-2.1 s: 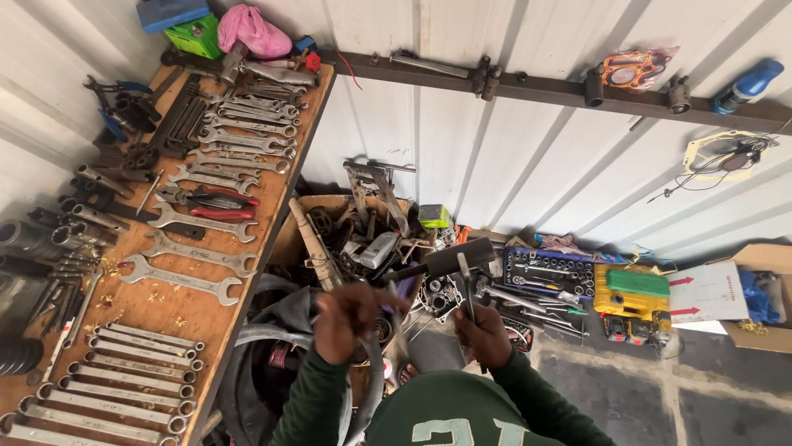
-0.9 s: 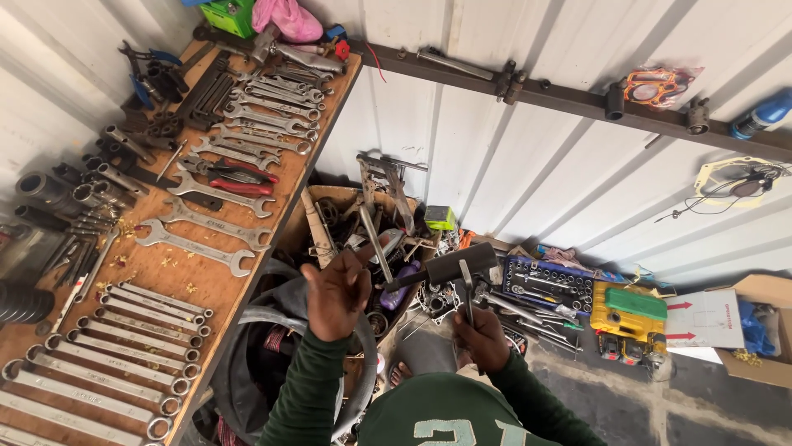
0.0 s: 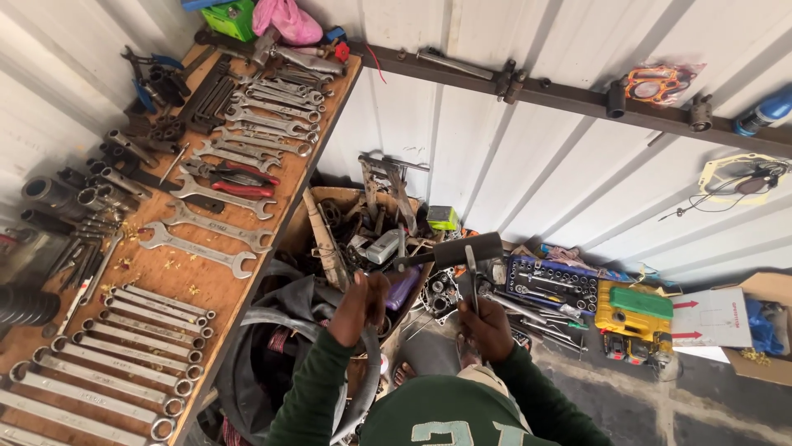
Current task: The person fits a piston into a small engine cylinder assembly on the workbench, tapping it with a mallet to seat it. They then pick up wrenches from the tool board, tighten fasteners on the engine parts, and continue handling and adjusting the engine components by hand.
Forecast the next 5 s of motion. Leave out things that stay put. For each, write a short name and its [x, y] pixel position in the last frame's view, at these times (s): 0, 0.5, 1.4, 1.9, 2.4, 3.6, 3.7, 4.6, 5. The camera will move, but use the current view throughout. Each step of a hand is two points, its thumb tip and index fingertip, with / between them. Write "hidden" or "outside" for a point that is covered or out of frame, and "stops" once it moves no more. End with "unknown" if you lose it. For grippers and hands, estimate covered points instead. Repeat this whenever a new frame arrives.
silver ring wrench: [401, 250] [383, 240] [397, 272] [419, 316] [429, 314] [407, 261] [400, 245] [406, 274] [403, 260]
left hand: [356, 273]/[385, 298] [306, 250]/[354, 263] [360, 283]/[390, 304] [359, 289]/[383, 310] [356, 277]/[390, 290] [355, 283]/[395, 301] [328, 268]/[377, 280] [360, 280]/[394, 304] [323, 277]/[372, 286]

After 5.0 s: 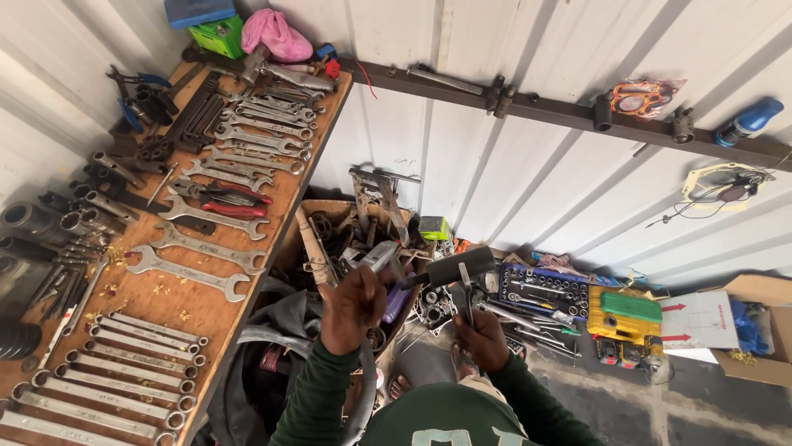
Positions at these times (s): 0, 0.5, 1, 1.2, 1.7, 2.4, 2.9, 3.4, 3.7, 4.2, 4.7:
silver ring wrench: [397, 269] [400, 252] [402, 281] [398, 257] [417, 302] [398, 249] [416, 295] [406, 267] [394, 256] [387, 258] [426, 313]
left hand: [318, 288]/[367, 296] [327, 272]/[372, 280] [360, 284]/[395, 302] [332, 273]/[376, 281] [337, 301]/[378, 310] [324, 268]/[372, 274] [336, 308]/[384, 304] [360, 286]/[395, 295] [333, 263]/[371, 277] [332, 283]/[387, 278] [402, 342]/[423, 319]

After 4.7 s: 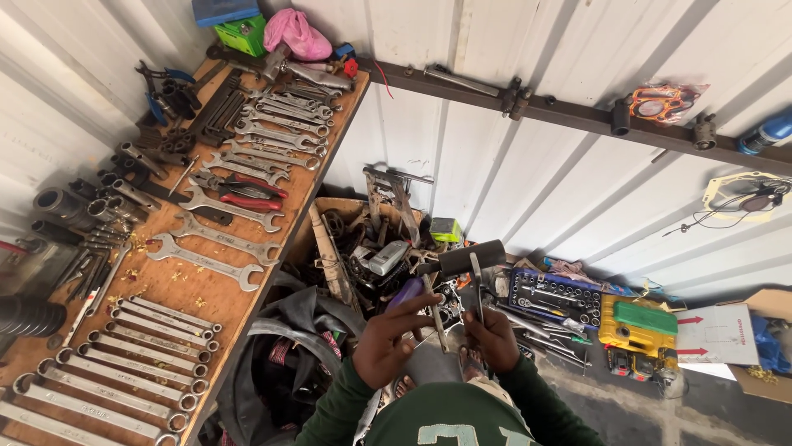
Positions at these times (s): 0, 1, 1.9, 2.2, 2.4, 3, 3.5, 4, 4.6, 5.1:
black cylindrical puller with bolt: [470, 258] [448, 275] [461, 261] [468, 257] [468, 258] [455, 264] [450, 269] [460, 262] stops
long steel wrench: [480, 308] [466, 323] [475, 309] [479, 308] [478, 307] [469, 313] [469, 321] [473, 313] [475, 308] [474, 307]
silver ring wrench: [436, 313] [390, 256] [424, 304] [434, 304] [432, 305] [409, 288] [393, 256] [422, 301] stops
left hand: [411, 341]/[432, 319] [335, 268]/[393, 243] [423, 347]/[434, 313] [446, 364]/[438, 317] [438, 355]/[431, 318] [372, 286]/[417, 276] [338, 273]/[402, 259] [374, 314]/[433, 317] [431, 331]/[441, 317] [436, 326]/[435, 312]
right hand: [467, 316]/[469, 329] [454, 331]/[457, 344] [462, 318]/[463, 331] [466, 314]/[470, 331] [466, 314]/[469, 332] [457, 321]/[461, 335] [456, 325]/[460, 340] [462, 318]/[466, 334] stops

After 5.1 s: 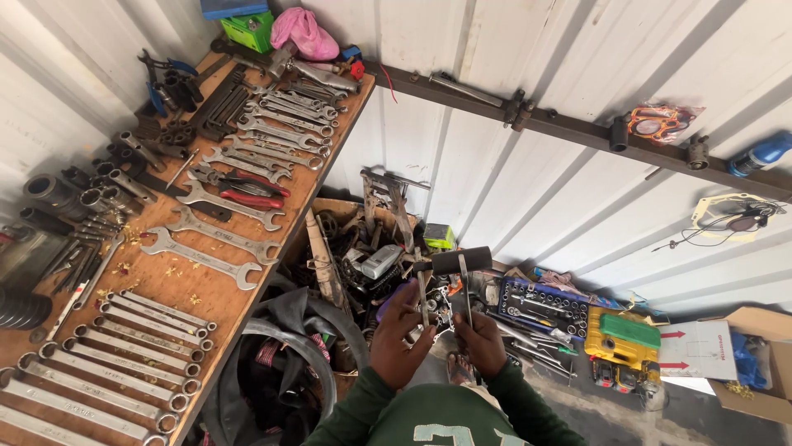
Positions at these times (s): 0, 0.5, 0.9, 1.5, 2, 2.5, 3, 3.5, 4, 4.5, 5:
black cylindrical puller with bolt: [459, 261] [447, 270] [441, 275] [445, 268] [454, 261] [453, 263] [456, 262] [454, 262] [443, 271] [448, 266] [457, 261]
long steel wrench: [469, 311] [460, 320] [456, 320] [460, 315] [464, 313] [465, 313] [467, 312] [465, 311] [456, 316] [459, 314] [467, 309]
silver ring wrench: [423, 301] [407, 301] [393, 263] [407, 294] [417, 302] [416, 302] [422, 301] [424, 301] [403, 269] [404, 259] [428, 299]
left hand: [432, 330]/[431, 315] [399, 292]/[413, 286] [346, 247]/[390, 243] [364, 308]/[419, 307] [381, 324]/[430, 320] [398, 329]/[426, 316] [413, 326]/[428, 319] [396, 303]/[425, 309] [362, 267]/[400, 260] [359, 272]/[409, 265] [438, 351]/[432, 306]

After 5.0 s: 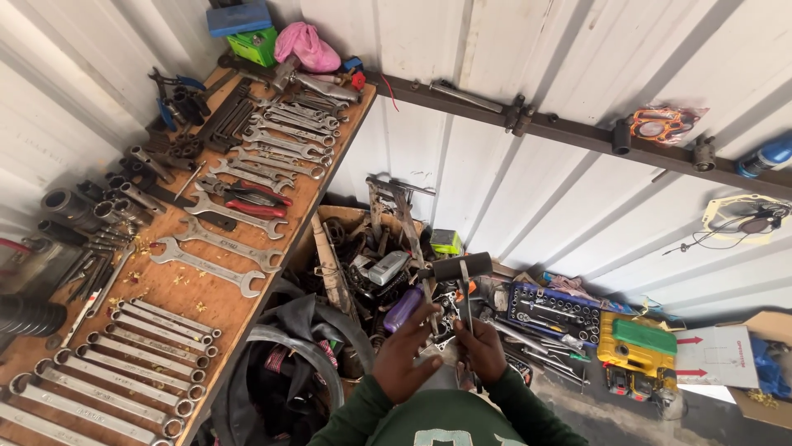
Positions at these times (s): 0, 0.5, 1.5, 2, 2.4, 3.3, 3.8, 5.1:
silver ring wrench: [431, 306] [431, 304] [430, 304] [408, 268] [415, 288] [441, 300] stops
left hand: [441, 358]/[435, 313] [440, 351]/[442, 320] [394, 308]/[434, 313] [356, 267]/[409, 257] [365, 286]/[425, 284] [437, 339]/[452, 318] [434, 339]/[438, 315] [413, 319]/[444, 296]

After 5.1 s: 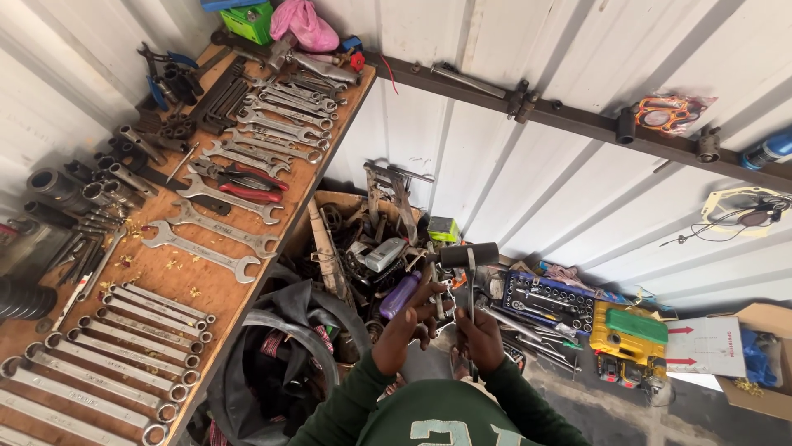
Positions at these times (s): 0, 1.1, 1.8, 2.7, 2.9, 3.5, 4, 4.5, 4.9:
black cylindrical puller with bolt: [468, 255] [465, 257] [443, 265] [469, 250] [467, 249] [451, 256] [455, 254] stops
long steel wrench: [473, 308] [471, 309] [455, 314] [474, 303] [473, 303] [461, 306] [463, 301] stops
silver ring wrench: [437, 291] [433, 293] [402, 251] [439, 289] [436, 291] [414, 279] [427, 288] [434, 293] [433, 295]
left hand: [409, 309]/[440, 286] [416, 314]/[437, 310] [354, 238]/[411, 246] [449, 350]/[449, 311] [447, 351]/[444, 304] [384, 261]/[423, 265] [408, 307]/[433, 293] [444, 354]/[446, 312] [441, 349]/[434, 310]
right hand: [460, 310]/[459, 328] [458, 312]/[458, 326] [443, 321]/[445, 336] [461, 306]/[463, 324] [460, 307]/[462, 325] [447, 314]/[453, 329] [452, 310]/[450, 324] stops

